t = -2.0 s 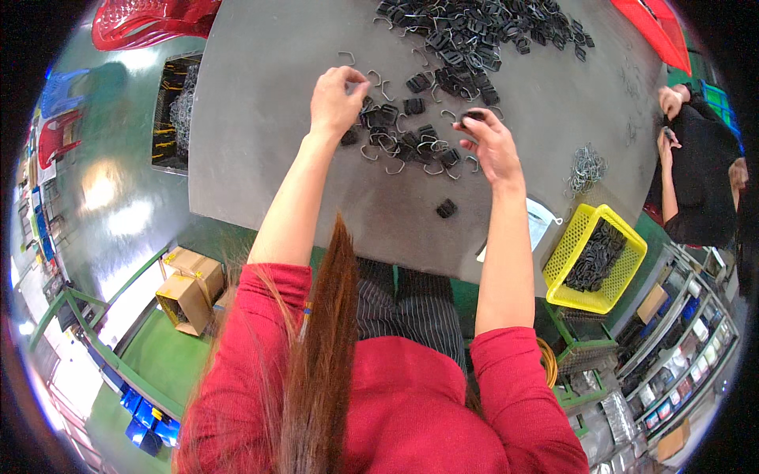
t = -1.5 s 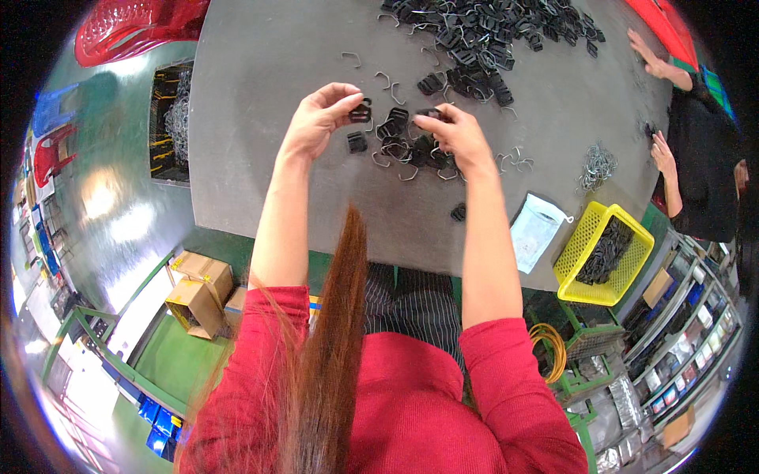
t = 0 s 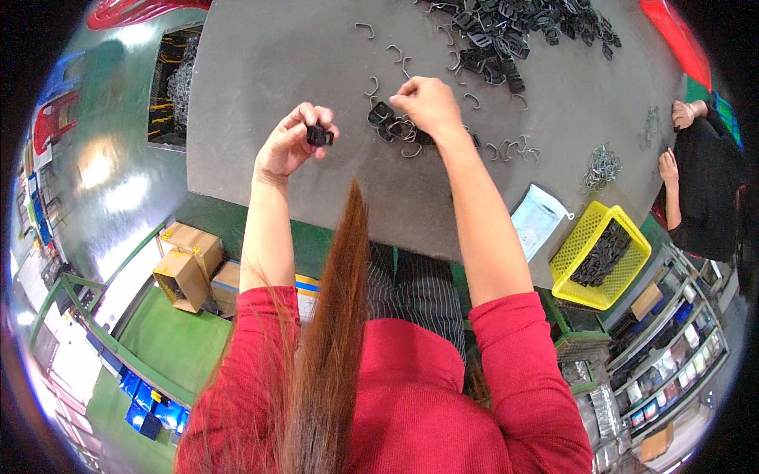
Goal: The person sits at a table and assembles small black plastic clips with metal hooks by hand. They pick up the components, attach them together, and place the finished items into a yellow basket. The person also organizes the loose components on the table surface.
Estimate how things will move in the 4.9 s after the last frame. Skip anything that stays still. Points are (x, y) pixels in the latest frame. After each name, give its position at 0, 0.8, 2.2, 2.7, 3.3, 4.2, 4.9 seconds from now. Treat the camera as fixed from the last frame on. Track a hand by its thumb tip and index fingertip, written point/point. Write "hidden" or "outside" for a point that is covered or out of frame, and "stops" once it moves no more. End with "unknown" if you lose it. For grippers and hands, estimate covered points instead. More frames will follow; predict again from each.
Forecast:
handful of black plastic clips: (319, 135) (412, 121) (419, 100) (399, 115) (559, 192) hidden hidden
handful of black plastic clips: (415, 109) (467, 140) (458, 149) (486, 184) (557, 233) hidden hidden
few black plastic clips: hidden hidden hidden hidden hidden (372, 105) (339, 118)
few black plastic clips: hidden hidden hidden (453, 101) (453, 101) (441, 96) (427, 128)
left hand: (304, 122)/(314, 121) (421, 119)/(407, 109) (427, 112)/(414, 92) (405, 89)/(416, 94) (572, 204)/(556, 201) (371, 113)/(360, 104) (334, 117)/(331, 116)
right hand: (392, 103)/(400, 99) (458, 143)/(476, 134) (447, 144)/(455, 143) (469, 190)/(473, 182) (543, 232)/(551, 229) (436, 100)/(445, 88) (437, 127)/(440, 125)

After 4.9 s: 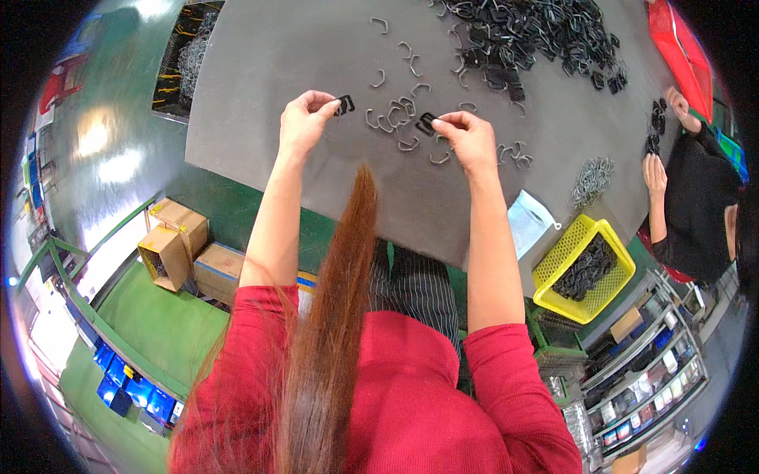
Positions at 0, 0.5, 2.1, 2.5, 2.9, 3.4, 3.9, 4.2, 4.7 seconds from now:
light blue mask packet: (528, 223) (528, 223) (467, 242) (470, 248) (473, 249) (518, 247) (528, 252) stops
small pile of metal hooks: (593, 180) (593, 180) (581, 176) (513, 157) (496, 151) (470, 152) (447, 140) (407, 107) (299, 85)
few black plastic clips: (344, 105) (447, 136) hidden hidden hidden hidden hidden hidden hidden
few black plastic clips: (427, 123) (536, 180) hidden hidden hidden hidden hidden hidden hidden
left hand: (340, 103)/(336, 103) (452, 128)/(449, 130) (450, 240)/(444, 217) (456, 249)/(451, 224) (457, 249)/(451, 225) (502, 240)/(497, 234) (411, 238)/(417, 232) (331, 205)/(337, 198) (226, 120)/(225, 103)
right hand: (436, 124)/(440, 123) (539, 175)/(538, 175) (595, 145)/(607, 147) (558, 155)/(573, 153) (574, 161)/(591, 159) (451, 134)/(465, 105) (493, 152)/(523, 150) (397, 91)/(421, 72) (409, 68)/(439, 55)

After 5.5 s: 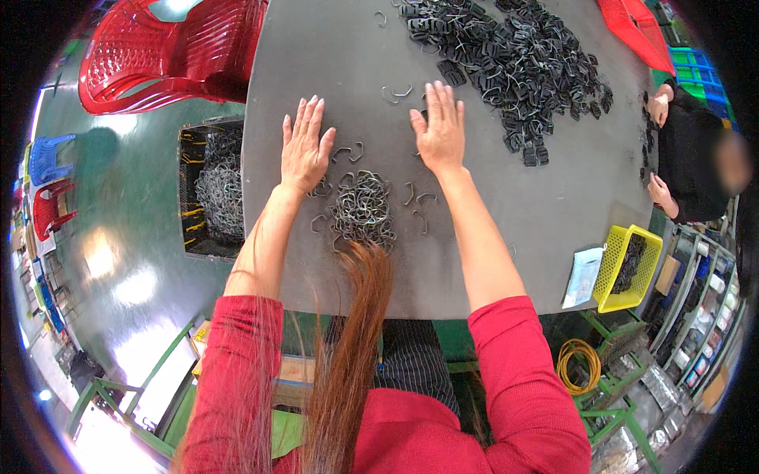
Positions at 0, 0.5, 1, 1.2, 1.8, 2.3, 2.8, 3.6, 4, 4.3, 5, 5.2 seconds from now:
small pile of metal hooks: (362, 209) (368, 211) (367, 203) (346, 194) (227, 189) (227, 189) (227, 189) hidden hidden hidden hidden hidden
heap of black clips and hooks: (522, 65) (522, 65) (522, 65) (522, 65) (522, 65) (522, 65) (522, 65) (524, 57) (545, 104) (561, 81) stops
left hand: (331, 131)/(319, 102) (349, 219)/(354, 186) (267, 281)/(258, 259) (243, 294)/(234, 275) (200, 303)/(195, 288) (293, 295)/(297, 274) (293, 137)/(283, 110) (299, 85)/(290, 60) (299, 85)/(291, 59) (298, 86)/(290, 60) (301, 93)/(293, 64) (301, 94)/(293, 68)
right hand: (408, 115)/(424, 88) (457, 217)/(460, 195) (367, 217)/(389, 185) (316, 216)/(330, 184) (201, 206)/(200, 183) (273, 169)/(280, 143) (340, 81)/(348, 55) (449, 11)/outside (537, 48)/(543, 38) (395, 70)/(393, 47) outside outside

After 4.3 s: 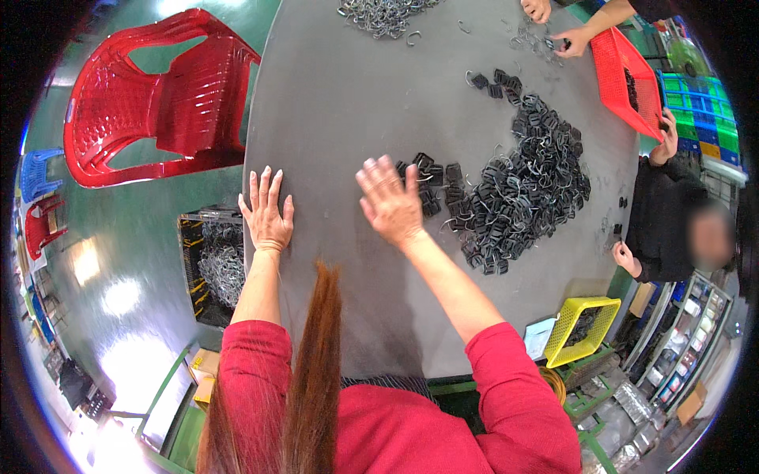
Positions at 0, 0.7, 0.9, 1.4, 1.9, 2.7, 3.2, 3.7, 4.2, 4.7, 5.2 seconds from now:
large pile of metal hooks: (382, 13) (383, 5) (387, 8) (364, 114) (349, 262) (276, 276) (227, 280) (227, 280) (227, 280) hidden hidden
left hand: (287, 199)/(277, 173) (290, 208)/(280, 180) (291, 211)/(281, 183) (288, 202)/(272, 176) (290, 193)/(278, 170) (260, 284)/(257, 267) (194, 309)/(191, 297) (214, 341)/(214, 329) (320, 287)/(324, 271) (486, 219)/(478, 201) (421, 259)/(422, 244)
right hand: (376, 192)/(375, 166) outside outside (336, 123)/(342, 95) (370, 262)/(375, 237) (270, 283)/(277, 264) (303, 247)/(308, 232) (262, 262)/(261, 243) (453, 279)/(469, 267) (478, 239)/(513, 218) (499, 275)/(501, 264)

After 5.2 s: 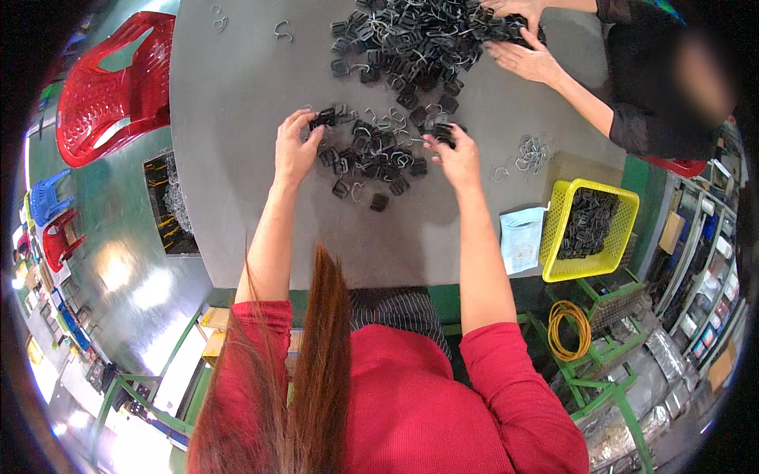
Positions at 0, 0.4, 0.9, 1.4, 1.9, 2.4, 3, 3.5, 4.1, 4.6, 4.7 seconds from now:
handful of black plastic clips: (321, 118) (371, 135) (367, 109) (388, 107) (378, 90) (369, 92) (381, 87) (585, 209) hidden hidden hidden
handful of black plastic clips: (444, 134) (471, 160) (468, 123) (464, 141) (467, 102) (458, 96) (449, 114) (577, 240) hidden hidden hidden
handful of black plastic clips: hidden hidden hidden hidden hidden hidden hidden hidden (400, 97) (412, 114) (398, 123)
handful of black plastic clips: hidden hidden hidden hidden hidden hidden hidden hidden (450, 127) (451, 135) (460, 149)
left hand: (318, 129)/(316, 113) (391, 147)/(390, 128) (371, 103)/(376, 101) (404, 115)/(394, 110) (397, 86)/(395, 92) (378, 79)/(383, 89) (397, 85)/(401, 80) (586, 215)/(582, 196) (403, 103)/(393, 97) (423, 125)/(407, 112) (408, 129)/(400, 121)
right hand: (434, 142)/(435, 130) (458, 160)/(454, 143) (469, 103)/(461, 96) (454, 120)/(455, 124) (449, 94)/(454, 93) (442, 100)/(452, 94) (438, 120)/(449, 115) (581, 227)/(585, 229) (446, 131)/(463, 130) (442, 140)/(453, 140) (450, 139)/(450, 144)

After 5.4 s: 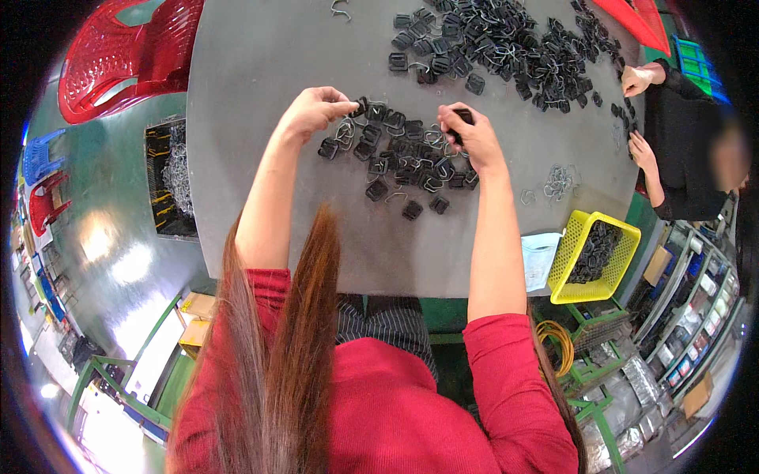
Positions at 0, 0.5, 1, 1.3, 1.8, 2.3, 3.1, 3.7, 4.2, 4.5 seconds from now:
handful of black plastic clips: (344, 109) (351, 107) (333, 120) (304, 138) (331, 156) (356, 150) (583, 248) hidden hidden hidden
handful of black plastic clips: (459, 123) (451, 153) (412, 115) (436, 139) (381, 134) (393, 117) (590, 260) hidden hidden hidden
black plastic clips: hidden hidden hidden hidden hidden hidden hidden (411, 107) (426, 151) (417, 138)
black plastic clip: hidden hidden hidden hidden hidden hidden hidden (473, 157) (499, 176) (498, 159)
left hand: (354, 106)/(345, 107) (371, 105)/(358, 101) (348, 119)/(340, 121) (301, 117)/(312, 121) (340, 154)/(332, 150) (365, 156)/(357, 141) (587, 251)/(579, 235) (420, 113)/(400, 102) (444, 157)/(434, 150) (427, 138)/(415, 130)
right hand: (437, 115)/(438, 115) (435, 141)/(433, 142) (397, 121)/(408, 113) (430, 127)/(426, 130) (375, 142)/(386, 131) (385, 125)/(397, 105) (592, 249)/(591, 248) (471, 159)/(483, 159) (501, 166)/(502, 159) (500, 139)/(491, 139)

